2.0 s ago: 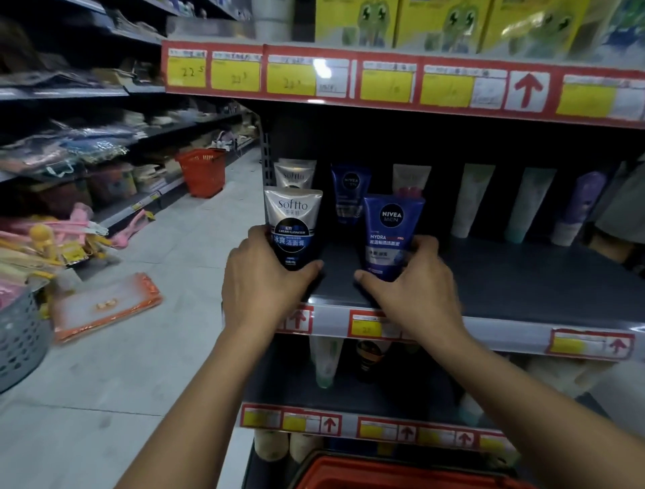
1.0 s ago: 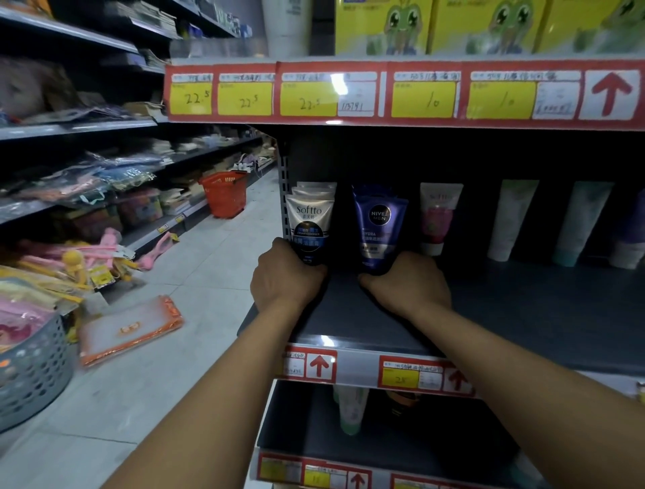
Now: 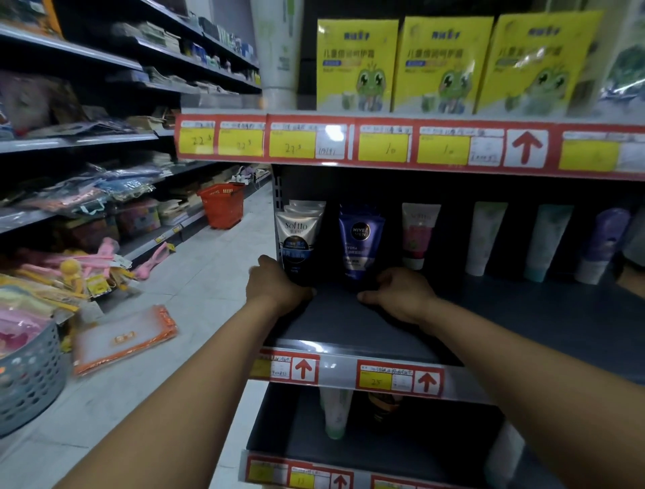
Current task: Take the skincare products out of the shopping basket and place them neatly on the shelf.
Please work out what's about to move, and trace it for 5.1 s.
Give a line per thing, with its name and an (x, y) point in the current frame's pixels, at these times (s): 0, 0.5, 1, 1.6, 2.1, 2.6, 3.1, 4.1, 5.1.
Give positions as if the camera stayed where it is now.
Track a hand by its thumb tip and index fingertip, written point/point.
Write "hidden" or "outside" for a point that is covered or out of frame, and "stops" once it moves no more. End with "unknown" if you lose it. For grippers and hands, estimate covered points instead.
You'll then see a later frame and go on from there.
left hand: (316, 290)/(271, 268) (341, 354)/(330, 321) outside/(423, 484) outside outside outside outside outside outside
right hand: (357, 294)/(373, 280) (428, 354)/(423, 318) outside outside outside outside outside outside outside

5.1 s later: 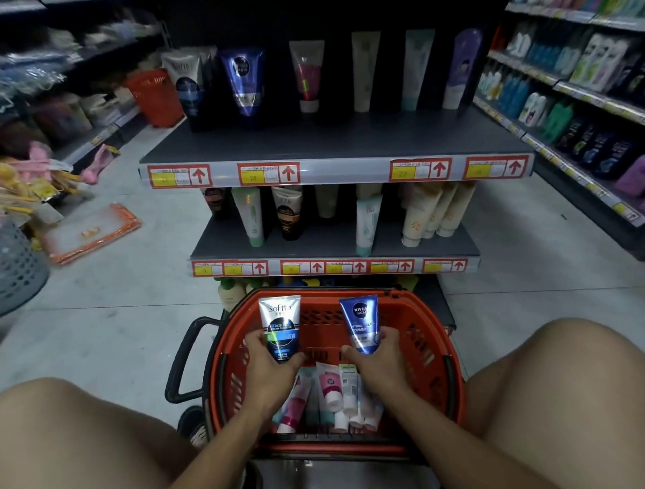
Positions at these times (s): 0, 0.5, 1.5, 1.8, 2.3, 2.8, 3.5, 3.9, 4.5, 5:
silver and black Softto tube: (281, 327) (275, 300) (168, 113) (175, 105) (179, 98) (180, 93) stops
blue Nivea Men tube: (362, 323) (351, 316) (275, 120) (263, 101) (255, 103) (245, 98) (243, 95) (242, 94) (239, 90) (237, 91)
left hand: (301, 357)/(275, 334) (295, 327)/(270, 301) (202, 142)/(155, 117) (201, 132)/(166, 112) (198, 129)/(166, 112) (197, 122)/(170, 109) (197, 119)/(169, 108) (199, 118)/(169, 107) (203, 119)/(170, 112) (210, 145)/(201, 133)
right hand: (345, 350)/(372, 333) (329, 344)/(354, 319) (242, 155)/(270, 118) (240, 132)/(271, 108) (241, 138)/(259, 117) (237, 131)/(252, 121) (232, 132)/(254, 123) (232, 132)/(256, 123) (235, 129)/(257, 126) (266, 149)/(274, 137)

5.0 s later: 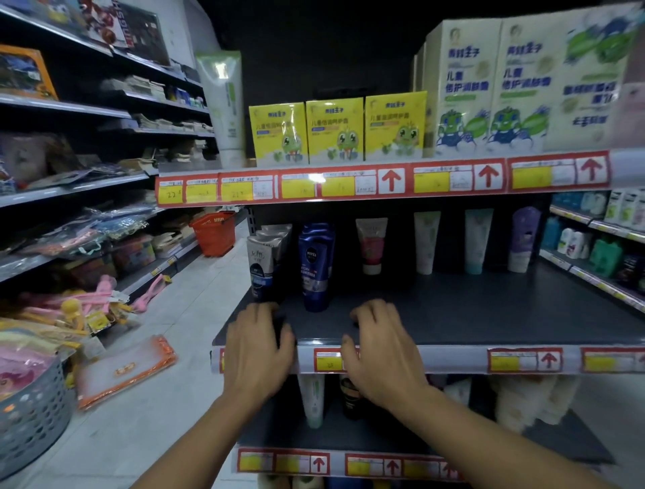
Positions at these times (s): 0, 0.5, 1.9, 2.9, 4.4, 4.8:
pink and white Softto tube: hidden hidden outside outside (399, 342) (387, 275)
white and light green tube: hidden hidden outside outside (510, 346) (463, 283)
left hand: (286, 327)/(278, 313) (359, 441)/(357, 411) outside outside (441, 380)/(391, 355) (418, 306)/(373, 291)
right hand: (348, 337)/(354, 321) (421, 468)/(414, 412) outside outside (488, 389)/(496, 362) (451, 316)/(460, 295)

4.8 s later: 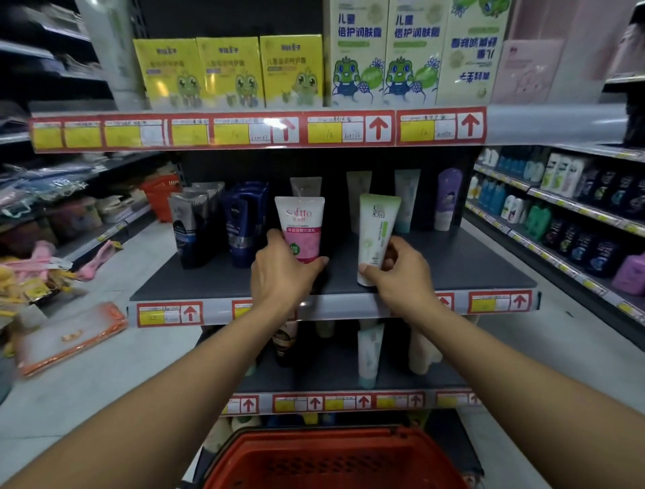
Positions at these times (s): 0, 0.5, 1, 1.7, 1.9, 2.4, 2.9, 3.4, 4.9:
pink and white Softto tube: (301, 229) (304, 231) (306, 211) (308, 207) (306, 206) (306, 205) (306, 205) (307, 206) (306, 217)
white and light green tube: (375, 237) (371, 231) (366, 210) (361, 203) (360, 203) (360, 202) (359, 202) (360, 204) (359, 216)
left hand: (329, 258)/(289, 245) (321, 262)/(291, 249) (321, 240)/(294, 226) (322, 232)/(302, 232) (319, 230)/(300, 232) (318, 230)/(300, 232) (318, 230)/(300, 233) (321, 239)/(281, 223) (322, 436)/(316, 416)
right hand: (361, 267)/(370, 248) (360, 270)/(377, 271) (354, 246)/(372, 238) (354, 236)/(367, 240) (355, 234)/(368, 238) (355, 233)/(368, 236) (354, 233)/(368, 236) (352, 235)/(370, 237) (355, 450)/(360, 438)

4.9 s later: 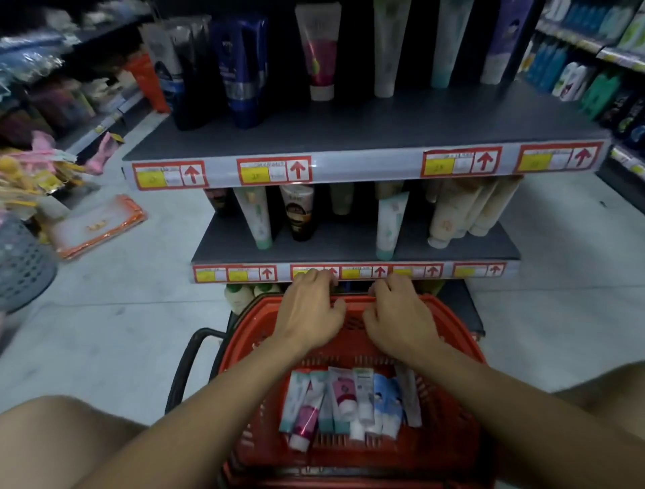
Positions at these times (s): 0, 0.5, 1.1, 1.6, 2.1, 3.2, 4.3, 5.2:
pink and white Softto tube: (307, 413) (307, 413) (310, 400) (313, 404) (322, 389) (314, 349) (313, 92) (323, 63)
white and light green tube: (409, 395) (409, 395) (409, 395) (389, 396) (386, 389) (393, 352) (446, 120) (416, 67)
left hand: (340, 297)/(333, 282) (331, 355)/(329, 352) (315, 409)/(299, 408) (327, 421)/(308, 416) (334, 413)/(312, 406) (337, 360)/(312, 359) (354, 142)/(304, 119) (345, 115)/(305, 95)
right hand: (371, 310)/(377, 300) (387, 371)/(397, 365) (397, 405)/(411, 392) (373, 409)/(400, 392) (372, 404)/(392, 393) (374, 387)/(391, 362) (407, 164)/(445, 130) (393, 123)/(420, 121)

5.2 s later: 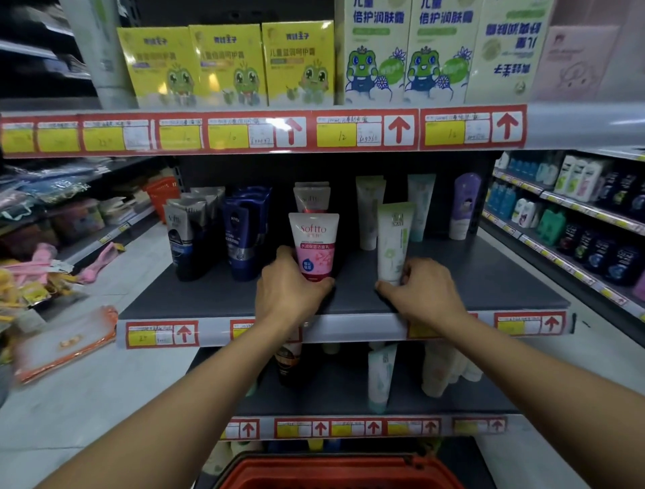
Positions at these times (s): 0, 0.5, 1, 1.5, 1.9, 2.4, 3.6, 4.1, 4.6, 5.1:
pink and white Softto tube: (314, 245) (311, 225) stops
white and light green tube: (393, 243) (377, 222) (374, 217) stops
left hand: (334, 279)/(299, 260) (328, 258)/(298, 243) (327, 248)/(306, 240) (327, 251)/(306, 237) (326, 250)/(303, 235) (326, 252)/(305, 240) (326, 256)/(273, 227) (320, 284)/(307, 277) (285, 359)/(281, 351) outside
right hand: (377, 285)/(400, 285) (359, 262)/(382, 255) (360, 253)/(379, 255) (360, 251)/(380, 251) (362, 250)/(381, 251) (362, 249)/(381, 251) (371, 254)/(389, 247) (372, 284)/(382, 281) (333, 373)/(334, 359) (352, 486)/(352, 484)

